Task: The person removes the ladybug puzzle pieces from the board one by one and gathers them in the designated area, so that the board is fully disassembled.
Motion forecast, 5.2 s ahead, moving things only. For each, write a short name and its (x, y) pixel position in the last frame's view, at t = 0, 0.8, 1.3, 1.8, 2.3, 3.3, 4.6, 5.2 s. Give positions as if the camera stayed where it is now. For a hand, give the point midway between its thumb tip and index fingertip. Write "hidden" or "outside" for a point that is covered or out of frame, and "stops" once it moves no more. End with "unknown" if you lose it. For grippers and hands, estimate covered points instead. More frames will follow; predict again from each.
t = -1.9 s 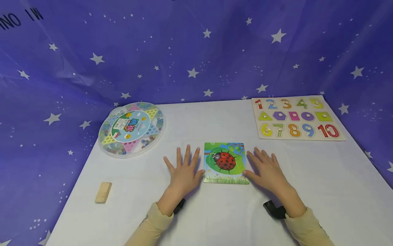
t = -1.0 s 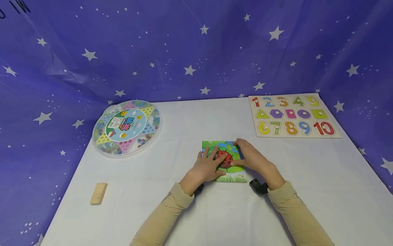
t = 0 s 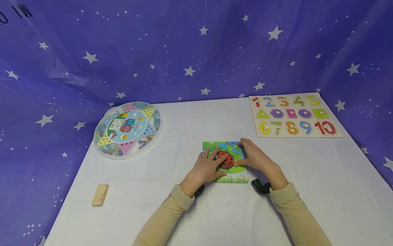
blue and green corner puzzle piece: (235, 149) (236, 148) (240, 147) (288, 150) stops
blue, green and red edge puzzle piece: (223, 148) (223, 148) (223, 148) (223, 148) (223, 148) (224, 148) (227, 145) (273, 143)
right hand: (236, 155) (237, 151) (240, 148) (289, 150) (278, 140) (228, 152) (229, 147) (276, 143)

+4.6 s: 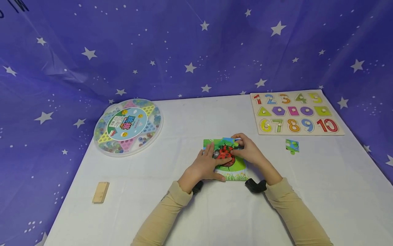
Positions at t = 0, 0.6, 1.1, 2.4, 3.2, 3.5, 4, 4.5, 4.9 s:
blue, green and red edge puzzle piece: (228, 143) (275, 141) (267, 143) stops
green corner puzzle piece with ladybug eye: (212, 146) (212, 146) (212, 146) (212, 146) (211, 147) (213, 148) (213, 149) (213, 148) (247, 143)
right hand: (230, 145) (277, 141) (271, 142) (215, 152) (215, 153) (216, 151) (212, 147) (214, 148) (247, 143)

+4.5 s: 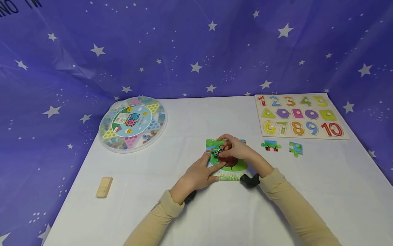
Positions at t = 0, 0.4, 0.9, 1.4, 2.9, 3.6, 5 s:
green corner puzzle piece with ladybug eye: (217, 148) (251, 144) (255, 144) stops
lime green and red edge puzzle piece: (241, 160) (241, 160) (241, 160) (241, 160) (240, 156) (297, 159) (299, 164)
right hand: (218, 147) (250, 144) (257, 144) (243, 161) (244, 157) (301, 160) (228, 158)

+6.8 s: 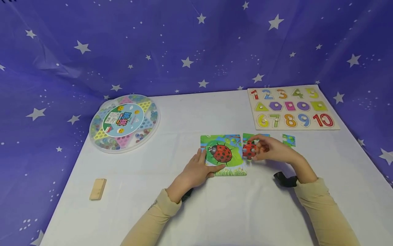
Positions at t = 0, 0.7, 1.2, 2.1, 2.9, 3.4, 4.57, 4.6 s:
red black-spotted puzzle piece: (249, 150) (270, 153) stops
green edge puzzle piece with ladybug face: (211, 154) (211, 154) (211, 154) (211, 154) (210, 154) (212, 153) (251, 155) (251, 155)
right hand: (251, 151) (273, 153) (241, 152) (213, 156) (213, 153) (219, 149) (253, 154) (252, 154)

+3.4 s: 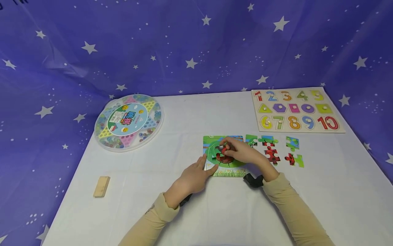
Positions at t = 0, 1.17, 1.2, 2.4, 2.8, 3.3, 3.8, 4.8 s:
green edge puzzle piece with ladybug face: (214, 154) (254, 156) (254, 156) hidden hidden (255, 156) stops
lime leaf and grass corner puzzle piece: (239, 169) (239, 169) (239, 169) (239, 168) (242, 165) (276, 158) (301, 174) (300, 177)
right hand: (222, 149) (256, 155) (255, 156) (237, 167) (240, 166) (278, 160) (305, 174) (230, 168)

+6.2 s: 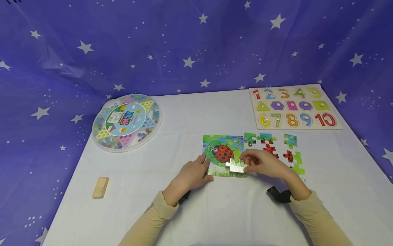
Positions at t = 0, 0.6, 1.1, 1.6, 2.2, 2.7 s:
grass edge puzzle piece with ladybug legs: (236, 166) (276, 169) stops
right hand: (242, 167) (279, 170) (268, 164) (221, 166) (212, 165) (212, 164)

